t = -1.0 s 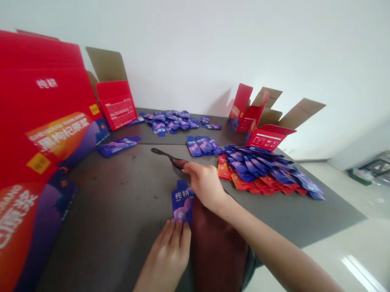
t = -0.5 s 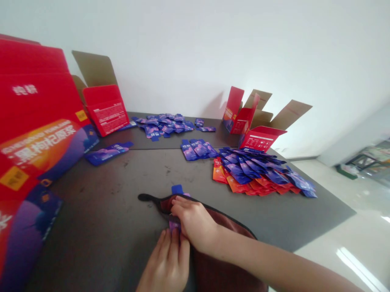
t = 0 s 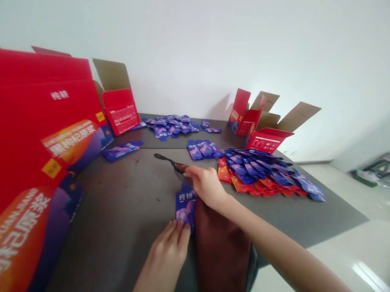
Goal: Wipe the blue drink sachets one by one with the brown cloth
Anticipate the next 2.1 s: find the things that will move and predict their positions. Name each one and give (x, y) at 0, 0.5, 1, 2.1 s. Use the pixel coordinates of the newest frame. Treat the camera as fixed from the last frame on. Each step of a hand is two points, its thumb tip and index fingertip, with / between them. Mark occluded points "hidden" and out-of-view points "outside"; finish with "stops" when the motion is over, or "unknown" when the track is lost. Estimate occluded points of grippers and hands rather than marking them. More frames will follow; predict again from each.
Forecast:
brown cloth with black trim: (221, 239) (225, 247) (228, 244) (226, 253)
right hand: (190, 174)/(180, 172) (183, 201)/(178, 206) (193, 178)/(181, 175) (184, 206)/(179, 211)

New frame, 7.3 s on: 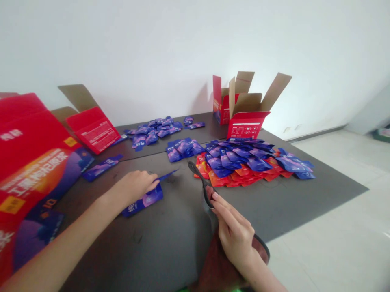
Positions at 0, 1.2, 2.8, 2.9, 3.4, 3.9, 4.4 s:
brown cloth with black trim: (221, 255) (219, 281) (214, 248) (213, 253) (218, 263) (215, 278) (213, 247)
blue drink sachet: (166, 175) (185, 226) (181, 220) (181, 221) (179, 218) (180, 222) (177, 214)
left hand: (157, 181)/(154, 181) (176, 257)/(183, 250) (169, 259)/(184, 243) (169, 260)/(183, 244) (169, 255)/(181, 237) (167, 255)/(181, 240) (168, 246)/(182, 232)
right hand: (220, 212)/(210, 202) (192, 216)/(180, 217) (180, 195)/(175, 199) (180, 194)/(173, 198) (177, 220)/(170, 227) (177, 215)/(167, 220) (173, 195)/(170, 200)

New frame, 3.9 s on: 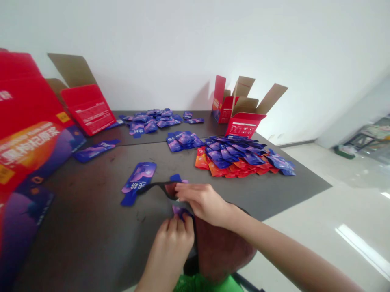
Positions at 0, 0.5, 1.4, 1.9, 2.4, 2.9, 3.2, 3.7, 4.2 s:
brown cloth with black trim: (219, 246) (213, 226) (227, 188) (227, 187) (238, 216) (223, 224) (220, 226) (229, 223) (214, 226)
blue drink sachet: (180, 207) (176, 200) (187, 132) (186, 135) (177, 138) stops
blue drink sachet: (139, 181) (139, 181) (139, 181) (139, 181) (141, 181) (145, 176) (153, 183) (161, 180) (163, 182)
left hand: (173, 230)/(184, 220) (174, 223)/(184, 214) (197, 128)/(190, 130) (200, 137)/(193, 136) (140, 197)/(133, 179) (156, 190)/(149, 182) (132, 190)/(148, 185) (170, 186)/(172, 178) (164, 194)/(166, 188)
right hand: (183, 196)/(174, 200) (176, 181)/(173, 186) (221, 197)/(209, 190) (221, 195)/(210, 191) (227, 193)/(217, 185) (208, 185)/(195, 178) (209, 189)/(197, 181) (223, 186)/(215, 176) (184, 176)/(176, 177)

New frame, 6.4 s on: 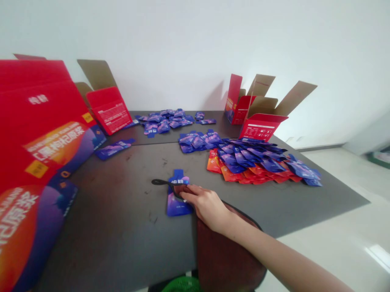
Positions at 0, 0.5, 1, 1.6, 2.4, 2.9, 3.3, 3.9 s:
brown cloth with black trim: (224, 251) (224, 250) (226, 247) (213, 236) (213, 237) (219, 254) (212, 235) (257, 235)
blue drink sachet: (179, 195) (179, 195) (179, 195) (175, 194) (177, 199) (180, 198) (178, 201) (179, 127)
right hand: (193, 201)/(180, 196) (192, 200)/(180, 197) (193, 201)/(183, 200) (174, 193)/(171, 193) (176, 185)/(170, 186) (184, 211)/(175, 210) (176, 182)/(167, 180) (255, 223)/(247, 207)

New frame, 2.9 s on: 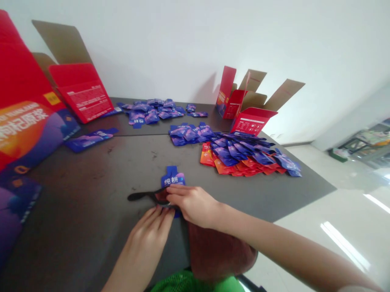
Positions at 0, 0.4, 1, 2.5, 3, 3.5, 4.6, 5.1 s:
brown cloth with black trim: (216, 247) (207, 228) (257, 226) hidden hidden (257, 235) (219, 245) (221, 251)
blue drink sachet: (173, 193) (170, 196) (171, 116) (179, 130) stops
blue drink sachet: hidden hidden hidden hidden (160, 114) (176, 191) (178, 199) (170, 201)
left hand: (159, 226)/(174, 212) (159, 223)/(174, 212) (177, 123)/(168, 125) unknown
right hand: (178, 207)/(168, 205) (168, 176)/(158, 175) (253, 214)/(248, 199) unknown

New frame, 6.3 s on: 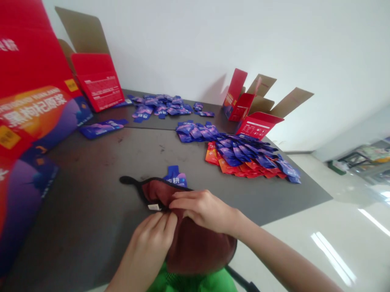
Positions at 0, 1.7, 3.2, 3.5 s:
brown cloth with black trim: (194, 237) (188, 210) (197, 220) (189, 201)
blue drink sachet: (175, 185) hidden (173, 194) (171, 197)
left hand: (159, 228)/(174, 219) (161, 228)/(177, 227) (165, 225)/(178, 220) (168, 224)/(179, 218)
right hand: (184, 211)/(168, 210) (167, 174)/(163, 176) (165, 194)/(165, 193) (163, 171)/(162, 171)

